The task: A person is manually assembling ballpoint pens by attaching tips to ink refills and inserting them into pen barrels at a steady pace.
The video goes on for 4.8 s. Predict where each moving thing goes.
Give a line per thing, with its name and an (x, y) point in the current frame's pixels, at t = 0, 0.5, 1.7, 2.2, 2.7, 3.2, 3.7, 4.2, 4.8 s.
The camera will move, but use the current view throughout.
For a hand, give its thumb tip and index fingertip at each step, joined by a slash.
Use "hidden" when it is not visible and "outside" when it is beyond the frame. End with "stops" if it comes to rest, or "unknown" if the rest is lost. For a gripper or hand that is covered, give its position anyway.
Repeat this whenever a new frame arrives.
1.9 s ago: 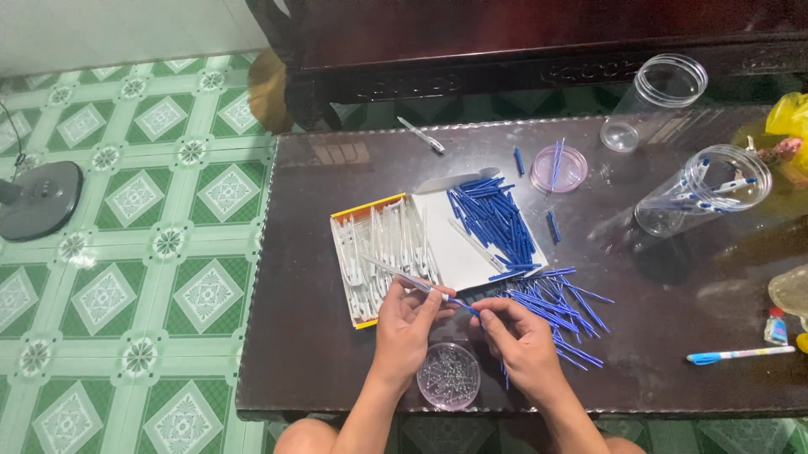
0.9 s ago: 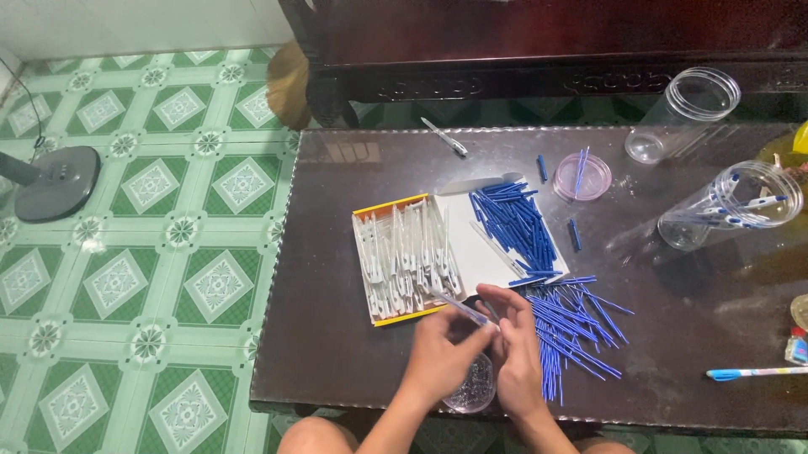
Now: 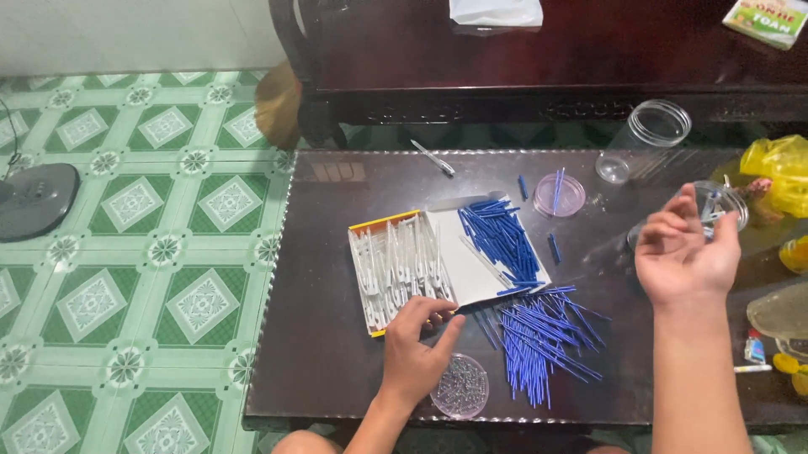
blue ink refill: hidden hidden (512, 351) (477, 350) (475, 350) (484, 343) (495, 342) (482, 347) (475, 342)
clear pen barrel with white clip: hidden hidden hidden hidden hidden hidden (401, 292) (415, 304) (431, 307)
left hand: (461, 318)/(458, 311) (444, 331)/(454, 322) (463, 358)/(465, 356) (449, 317)/(449, 309) (455, 323)/(457, 312) (481, 341)/(458, 327) (408, 304)/(397, 288) (430, 314)/(436, 315) (456, 326)/(451, 322)
right hand: (736, 215)/(689, 189) (506, 332)/(509, 330) (517, 356)/(503, 350) (489, 370)/(469, 345) (488, 369)/(466, 342) (489, 350)/(473, 332) (499, 344)/(483, 326) (484, 348)/(467, 333) (484, 346)/(471, 337)

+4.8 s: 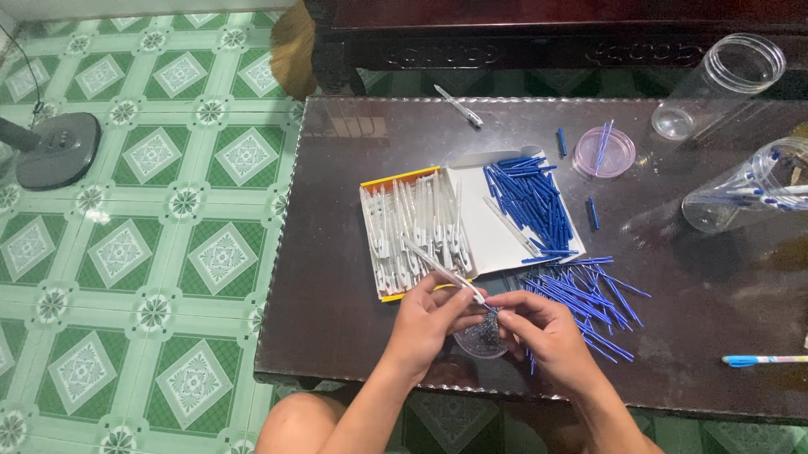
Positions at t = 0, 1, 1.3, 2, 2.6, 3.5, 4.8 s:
blue ink refill: (491, 310) (470, 286) (468, 284) (452, 272) (451, 268) (454, 265) hidden
clear pen barrel with white clip: (444, 271) (424, 254) (420, 251) (400, 243) (397, 243) (396, 243) (447, 257)
left hand: (470, 293)/(465, 288) (451, 275)/(441, 258) (447, 271)/(437, 254) (432, 262)/(423, 249) (426, 257)/(418, 247) (428, 257)/(419, 245) (473, 281)/(471, 276)
right hand: (500, 315)/(486, 305) (543, 248)/(549, 249) (535, 256)/(538, 253) (526, 267)/(512, 258) (527, 252)/(520, 245) (501, 278)/(494, 267) (489, 292)/(477, 284)

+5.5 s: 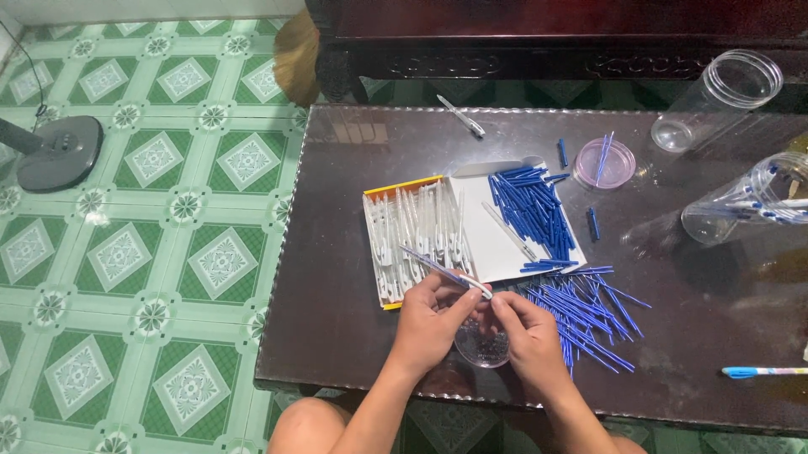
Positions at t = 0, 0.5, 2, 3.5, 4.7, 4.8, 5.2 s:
clear pen barrel with white clip: (446, 272) (452, 277) (625, 247) hidden hidden hidden hidden
left hand: (478, 293)/(477, 286) (483, 294)/(483, 286) (486, 334)/(485, 329) (477, 353)/(480, 339) (463, 317)/(466, 311) (464, 320)/(466, 310) (463, 323)/(468, 311)
right hand: (495, 300)/(475, 311) (490, 302)/(482, 298) (621, 274)/(616, 262) (532, 321)/(532, 313) (583, 290)/(583, 283) (584, 286)/(581, 281) (574, 287)/(570, 278)

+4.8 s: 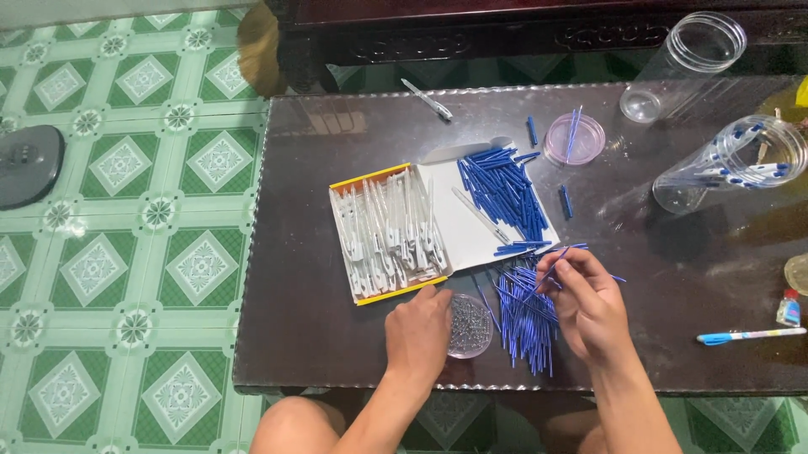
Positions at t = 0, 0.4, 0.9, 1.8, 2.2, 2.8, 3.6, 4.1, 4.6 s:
blue ink refill: (550, 270) (541, 270) (492, 307) (463, 324) (464, 317) (483, 312) (482, 310) (481, 307) (471, 304)
clear pen barrel with white clip: hidden hidden hidden hidden hidden hidden hidden (386, 261) (383, 279)
left hand: (445, 308)/(447, 298) (444, 311)/(448, 299) (450, 296)/(455, 290) (443, 286)/(445, 273) (444, 289)/(452, 285) (392, 259)/(407, 247) (413, 264)/(397, 245) (399, 269)/(390, 245) (378, 312)/(390, 309)
right hand: (560, 265)/(557, 260) (551, 266)/(546, 258) (491, 297)/(482, 294) (460, 313)/(449, 312) (460, 308)/(448, 300) (475, 297)/(472, 297) (475, 296)/(471, 296) (475, 295)/(470, 294) (465, 294)/(459, 295)

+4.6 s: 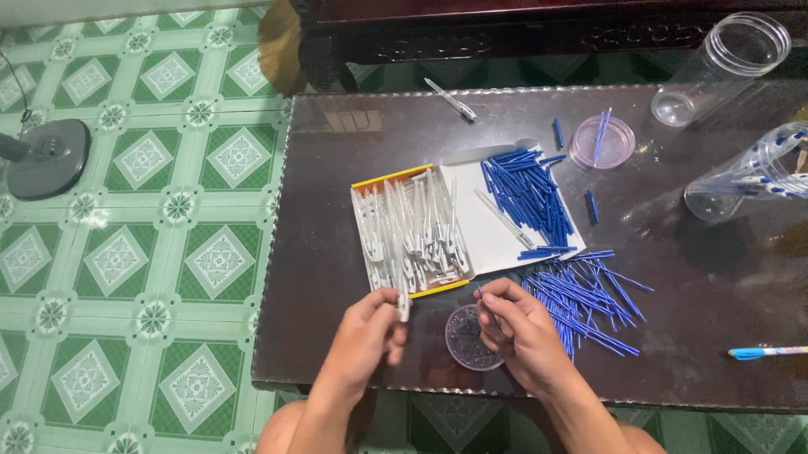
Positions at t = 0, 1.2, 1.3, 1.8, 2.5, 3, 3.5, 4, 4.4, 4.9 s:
blue ink refill: (490, 308) (495, 343) (487, 327) (424, 266) (426, 265) (449, 280) (450, 281) hidden hidden hidden
clear pen barrel with white clip: (401, 280) (464, 298) (447, 286) (366, 253) (368, 253) (394, 258) (396, 258) (438, 276) (459, 292) (417, 272)
blue pen plunger: hidden hidden hidden (536, 256) (540, 254) (476, 292) (473, 292) (478, 320) (490, 325) (465, 293)
left hand: (396, 313)/(407, 310) (488, 328)/(497, 323) (476, 308)/(479, 308) (394, 261)/(397, 252) (399, 262)/(400, 255) (428, 267)/(429, 267) (429, 270)/(433, 268) (464, 302)/(467, 300) (487, 319)/(492, 320) (450, 287)/(454, 287)
right hand: (484, 298)/(478, 298) (531, 284)/(501, 281) (526, 272)/(506, 280) (558, 252)/(545, 254) (553, 258)/(551, 245) (491, 302)/(485, 295) (489, 303)/(479, 294) (480, 303)/(465, 295) (494, 303)/(473, 289) (469, 303)/(459, 306)

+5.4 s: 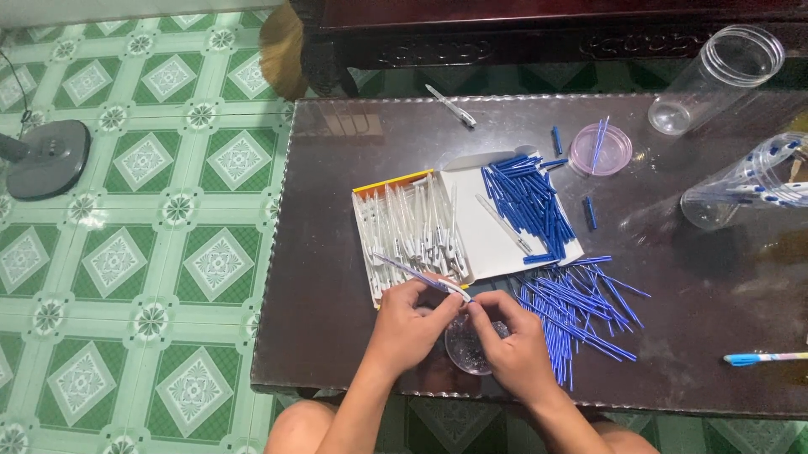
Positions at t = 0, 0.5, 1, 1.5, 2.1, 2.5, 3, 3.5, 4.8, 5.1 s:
clear pen barrel with white clip: (423, 277) (551, 261) outside (694, 231) (675, 244) (675, 244) (692, 225) stops
clear plastic jar of pens: (751, 183) (751, 183) (751, 183) (751, 183) (775, 183) outside outside stops
left hand: (457, 294)/(458, 296) (457, 294)/(458, 277) (455, 284)/(456, 275) (453, 277)/(452, 269) (452, 275)/(451, 267) (449, 271)/(446, 262) (438, 276)/(437, 266) (474, 345)/(470, 335) (462, 332)/(472, 327) (464, 337)/(473, 335)
right hand: (473, 309)/(468, 313) (555, 267)/(551, 269) outside/(795, 238) (708, 275)/(727, 274) (710, 193)/outside (759, 211)/outside (677, 254)/(686, 244) (529, 308)/(532, 305) (481, 340)/(475, 332) (481, 335)/(475, 331)

